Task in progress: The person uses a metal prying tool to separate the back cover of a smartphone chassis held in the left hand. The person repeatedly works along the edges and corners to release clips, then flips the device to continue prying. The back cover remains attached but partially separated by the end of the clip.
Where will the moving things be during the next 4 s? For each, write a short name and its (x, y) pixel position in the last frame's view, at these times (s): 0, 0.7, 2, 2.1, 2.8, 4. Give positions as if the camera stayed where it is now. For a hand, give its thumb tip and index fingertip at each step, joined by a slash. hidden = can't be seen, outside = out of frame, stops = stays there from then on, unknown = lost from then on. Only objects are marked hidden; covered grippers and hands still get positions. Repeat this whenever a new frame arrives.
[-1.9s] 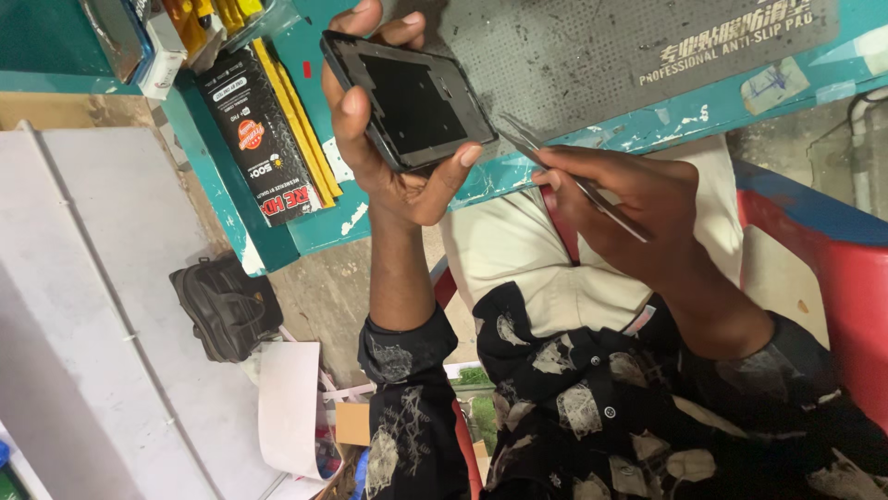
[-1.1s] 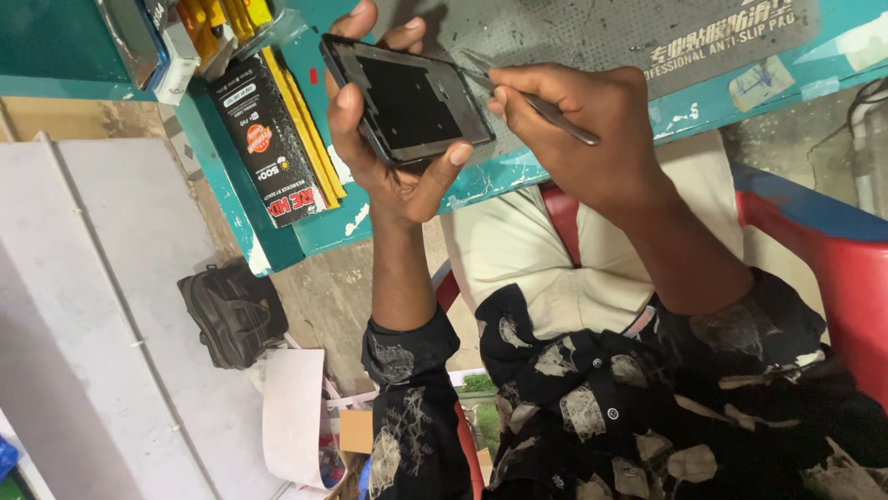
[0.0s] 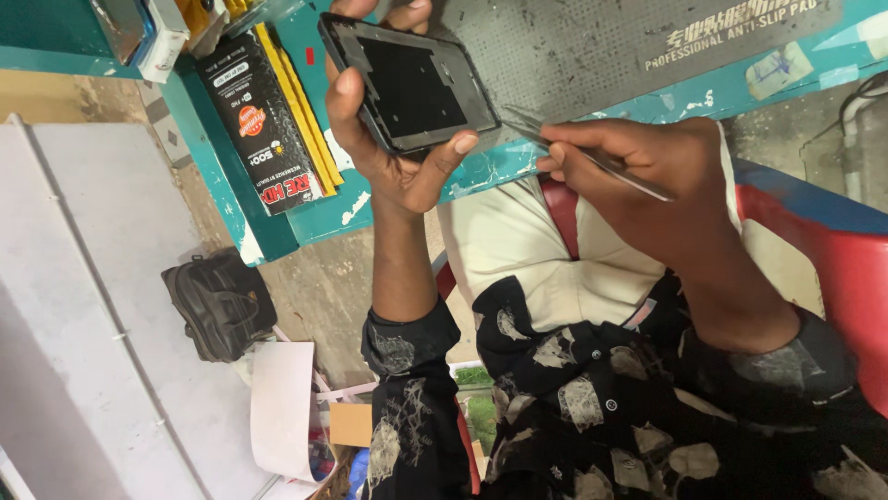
black smartphone chassis: (409, 85) (422, 128) (403, 89) (403, 88) (402, 108) (377, 120)
metal tweezers: (586, 154) (582, 144) (544, 85) (543, 87) (609, 92) (571, 144)
left hand: (483, 133)/(346, 83) (501, 172)/(402, 157) (478, 132)/(347, 80) (478, 135)/(347, 83) (474, 154)/(359, 110) (468, 160)/(335, 132)
right hand: (559, 150)/(550, 127) (555, 146)/(550, 120) (512, 78)/(505, 51) (512, 84)/(506, 58) (569, 90)/(559, 87) (530, 117)/(503, 82)

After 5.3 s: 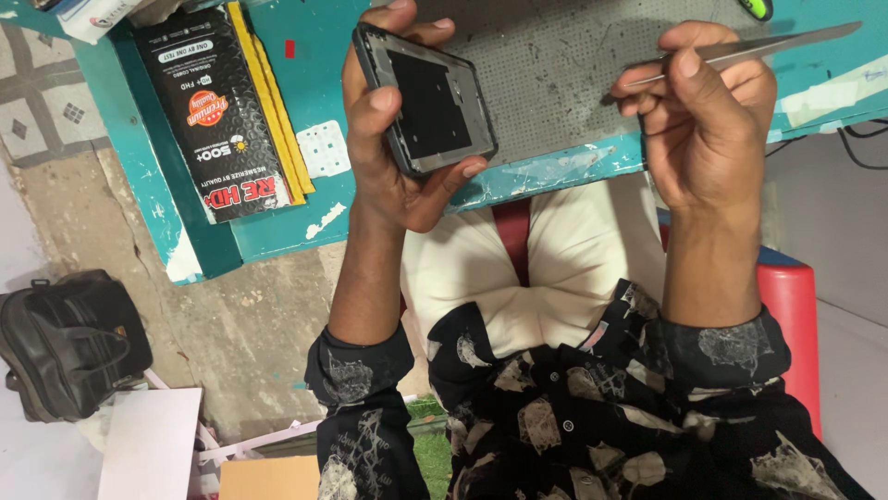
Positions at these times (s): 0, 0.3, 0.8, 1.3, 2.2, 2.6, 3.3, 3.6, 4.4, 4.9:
black smartphone chassis: (425, 101) (424, 99) (429, 104) (431, 97) (429, 98) (428, 99) (500, 47) (595, 48) (618, 44) (618, 51)
metal tweezers: (738, 53) (745, 46) (623, 44) (560, 46) (559, 49) (557, 52) (532, 121) (534, 119) (513, 116) (513, 116)
left hand: (490, 161)/(393, 97) (491, 162)/(391, 95) (496, 164)/(401, 100) (499, 160)/(401, 90) (498, 160)/(397, 95) (495, 159)/(397, 96) (549, 108)/outside (563, 49)/(509, 6) (591, 19)/(586, 40) (586, 31)/(580, 45)
right hand: (688, 59)/(670, 53) (702, 46)/(674, 61) (581, 99)/(596, 34) (586, 116)/(602, 69) (621, 129)/(632, 115) (633, 135)/(638, 125) (586, 157)/(601, 163) (594, 162)/(606, 163) (575, 170)/(585, 177) (602, 191)/(610, 193)

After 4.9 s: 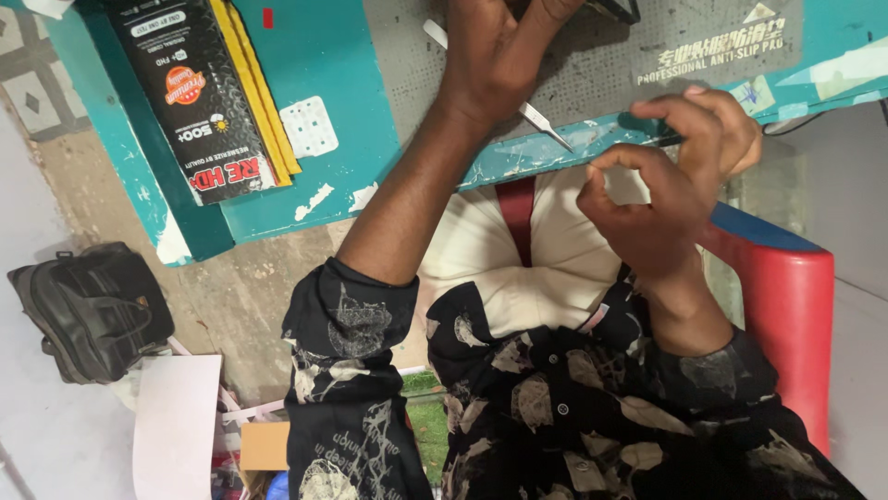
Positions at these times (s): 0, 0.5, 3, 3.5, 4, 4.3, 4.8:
black smartphone chassis: (613, 8) (613, 14) (608, 19) (610, 16) (611, 14) outside (361, 99)
metal tweezers: (499, 87) (499, 87) (499, 87) (499, 87) (495, 85) (550, 95) outside
right hand: (597, 167)/(605, 170) (605, 139)/(608, 145) (571, 152)/(582, 150) (593, 154)/(605, 158) (567, 151)/(580, 153) (656, 113)/(678, 112) outside

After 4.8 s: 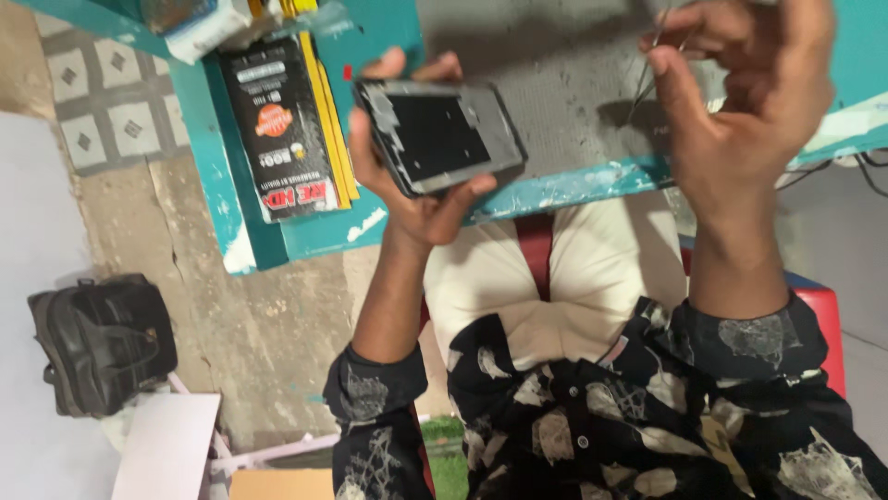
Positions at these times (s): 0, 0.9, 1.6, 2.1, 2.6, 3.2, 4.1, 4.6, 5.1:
black smartphone chassis: (438, 135) (464, 127) (496, 94) (525, 76) (519, 81) (513, 145) (506, 118) (512, 61) (507, 69)
metal tweezers: (649, 56) (662, 146) (638, 142) (639, 153) (610, 194) (612, 186) (604, 188) (577, 122) (577, 102)
left hand: (498, 181)/(352, 111) (515, 182)/(413, 113) (549, 163)/(493, 59) (557, 150)/(510, 36) (551, 157)/(495, 67) (512, 217)/(504, 113) (539, 184)/(496, 110) (547, 147)/(480, 29) (541, 149)/(476, 33)
right hand: (670, 65)/(745, 13) (629, 157)/(638, 140) (611, 140)/(633, 122) (617, 141)/(623, 116) (578, 202)/(603, 150) (582, 182)/(598, 152) (578, 180)/(589, 147) (565, 110)/(570, 79) (559, 91)/(566, 63)

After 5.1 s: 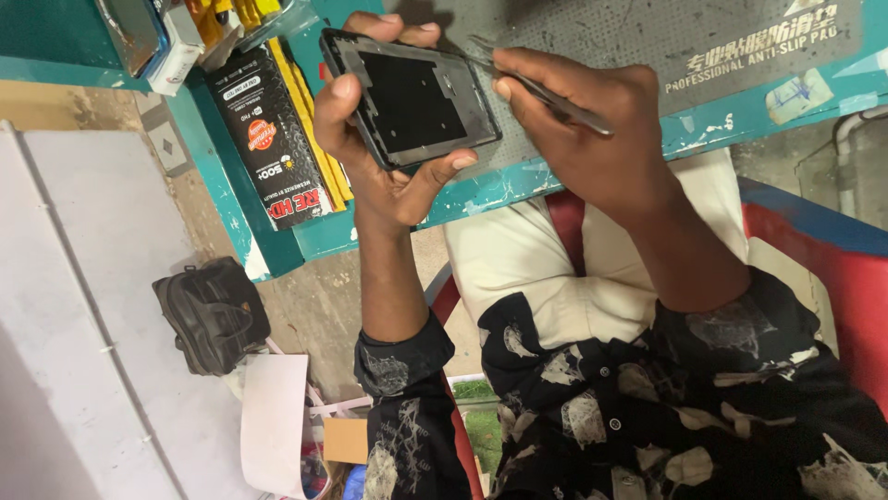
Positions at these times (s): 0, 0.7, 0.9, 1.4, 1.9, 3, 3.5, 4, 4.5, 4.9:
black smartphone chassis: (411, 99) (420, 132) (431, 160) (483, 155) (510, 176) (438, 81) (450, 94) stops
metal tweezers: (538, 89) (585, 163) (596, 159) (592, 214) (606, 284) (530, 194) (582, 213) (595, 216) stops
left hand: (483, 162)/(350, 85) (492, 182)/(375, 133) (502, 198)/(404, 188) (534, 178)/(435, 169) (542, 239)/(479, 204) (513, 207)/(429, 17) (517, 195)/(422, 47) stops
right hand: (502, 89)/(503, 58) (542, 158)/(537, 133) (555, 161)/(549, 136) (552, 239)/(552, 187) (562, 280)/(575, 257) (488, 189)/(495, 163) (557, 201)/(558, 185) (568, 201)/(567, 189) stops

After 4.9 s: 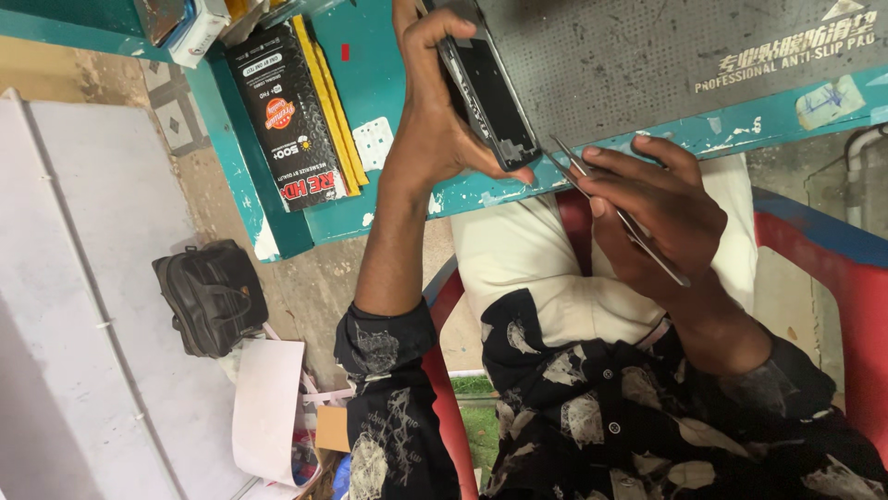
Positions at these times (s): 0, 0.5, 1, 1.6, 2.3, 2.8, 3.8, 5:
black smartphone chassis: (483, 79) (482, 78) (484, 67) (481, 67) (483, 69) (482, 66) (485, 73) (486, 62)
metal tweezers: (620, 214) (583, 168) (537, 40) outside (559, 0) (550, 4) (637, 180) outside
left hand: (536, 186)/(459, 28) (533, 189)/(462, 19) (531, 185)/outside (531, 187)/outside (531, 188)/outside (532, 186)/outside (536, 179)/outside (536, 180)/outside
right hand: (593, 196)/(591, 182) (555, 150)/(548, 132) (520, 42)/(502, 8) outside outside/(516, 12) outside (602, 186)/(584, 169) outside/(522, 2)

